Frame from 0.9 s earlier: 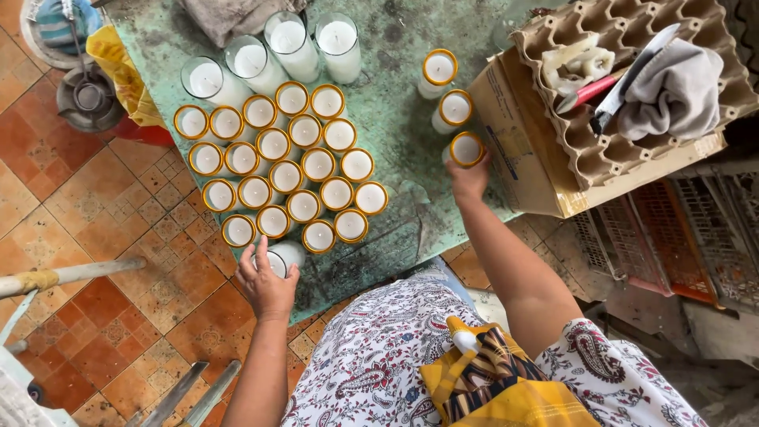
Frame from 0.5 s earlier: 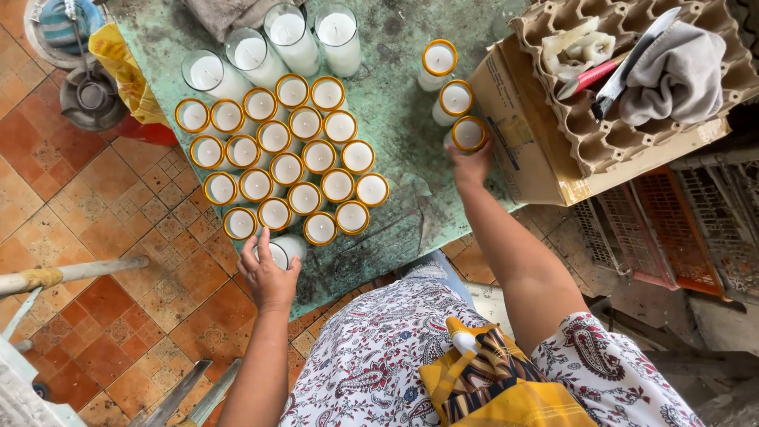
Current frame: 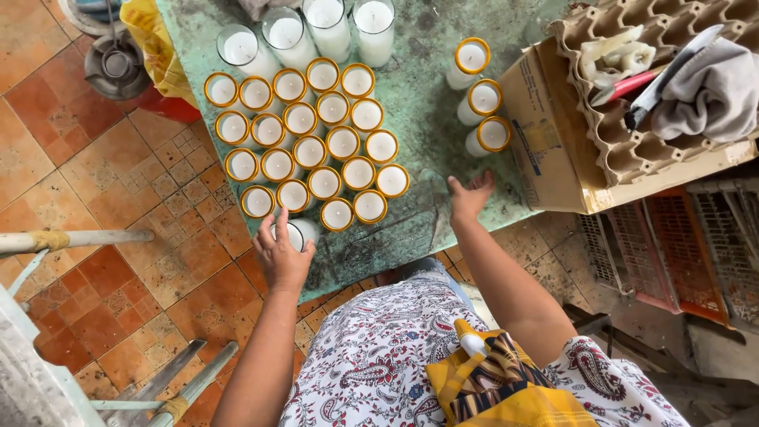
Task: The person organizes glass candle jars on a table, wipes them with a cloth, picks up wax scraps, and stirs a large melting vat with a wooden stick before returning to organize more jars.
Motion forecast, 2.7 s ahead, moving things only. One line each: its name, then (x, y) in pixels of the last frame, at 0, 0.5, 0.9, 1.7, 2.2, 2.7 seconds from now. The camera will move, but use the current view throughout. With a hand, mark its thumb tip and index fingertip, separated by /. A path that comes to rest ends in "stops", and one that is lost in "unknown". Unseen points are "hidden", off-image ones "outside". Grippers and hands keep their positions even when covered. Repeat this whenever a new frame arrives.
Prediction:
gold-rimmed glass candle jar: (393, 180) (393, 180) (393, 180) (393, 180) (447, 184) (502, 175)
right hand: (450, 174)/(493, 171) (471, 125)/(510, 80) (469, 107)/(506, 55) (410, 209)/(430, 169) (423, 194)/(456, 173) (480, 181)/(524, 172)

